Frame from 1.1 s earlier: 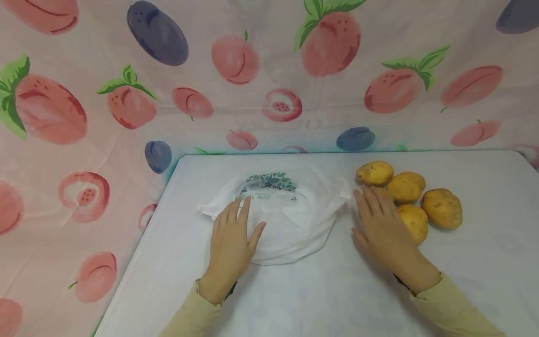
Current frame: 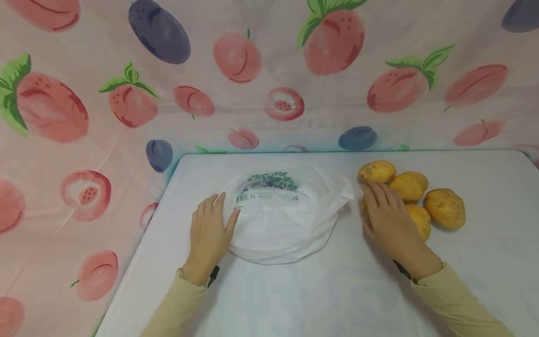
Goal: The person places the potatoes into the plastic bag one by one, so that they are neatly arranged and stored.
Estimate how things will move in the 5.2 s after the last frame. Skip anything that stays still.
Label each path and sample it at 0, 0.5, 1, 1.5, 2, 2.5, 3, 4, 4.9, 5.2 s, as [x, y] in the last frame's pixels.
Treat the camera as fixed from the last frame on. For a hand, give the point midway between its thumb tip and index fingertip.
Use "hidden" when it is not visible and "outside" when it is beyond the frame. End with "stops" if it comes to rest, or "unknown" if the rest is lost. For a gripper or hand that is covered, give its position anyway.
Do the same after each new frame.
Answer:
yellow potato: [376, 205] [376, 205] [376, 205] [375, 205] [375, 204] [373, 196] [371, 186] [341, 181] [295, 189] [285, 192]
right hand: [366, 205] [368, 205] [370, 208] [370, 209] [370, 206] [367, 197] [365, 188] [335, 184] [288, 194] [278, 198]

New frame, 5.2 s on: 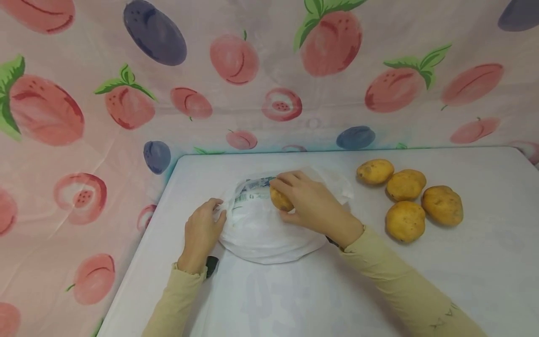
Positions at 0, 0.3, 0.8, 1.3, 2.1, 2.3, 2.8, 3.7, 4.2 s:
yellow potato: [284, 195] [274, 196] [264, 196] [258, 195] [252, 193] stops
right hand: [277, 199] [268, 201] [259, 199] [255, 199] [247, 193] [246, 192] [243, 193] [244, 195] [249, 194]

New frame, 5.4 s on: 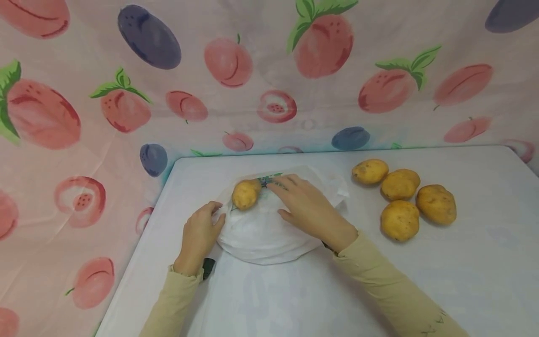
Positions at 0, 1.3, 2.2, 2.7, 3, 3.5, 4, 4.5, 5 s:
yellow potato: [400, 221] [400, 221] [400, 221] [400, 221] [400, 221] [399, 220] [400, 221] [396, 216] [391, 208]
right hand: [276, 199] [319, 205] [355, 208] [372, 214] [378, 217] [384, 226] [386, 226] [383, 220] [379, 214]

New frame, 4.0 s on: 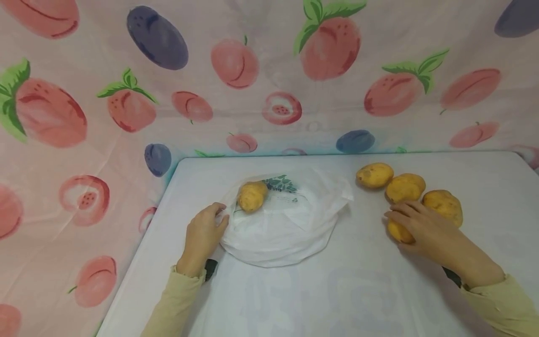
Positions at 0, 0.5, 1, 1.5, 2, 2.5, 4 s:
yellow potato: [405, 226] [402, 220] [397, 212] [388, 207] [377, 200] [361, 196] [303, 199]
right hand: [391, 230] [388, 224] [384, 218] [375, 211] [365, 205] [349, 201] [291, 204]

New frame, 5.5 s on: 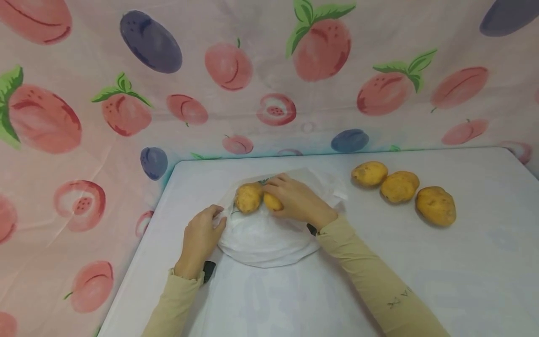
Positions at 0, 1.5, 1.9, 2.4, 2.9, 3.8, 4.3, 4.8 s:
right hand: [269, 201] [268, 199] [270, 199] [281, 196] [300, 192] [333, 184] [344, 186] [351, 186]

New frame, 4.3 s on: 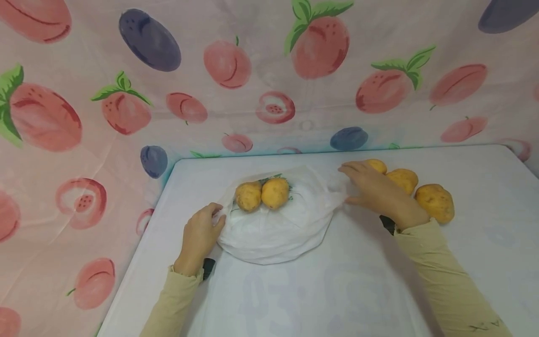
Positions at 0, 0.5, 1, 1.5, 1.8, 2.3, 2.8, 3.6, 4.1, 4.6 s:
yellow potato: [371, 169] [371, 169] [371, 169] [365, 170] [365, 170] [365, 169] [363, 166] [351, 158] [337, 159] [321, 165]
right hand: [343, 184] [350, 184] [354, 180] [357, 174] [357, 172] [359, 170] [359, 167] [349, 159] [337, 161] [322, 169]

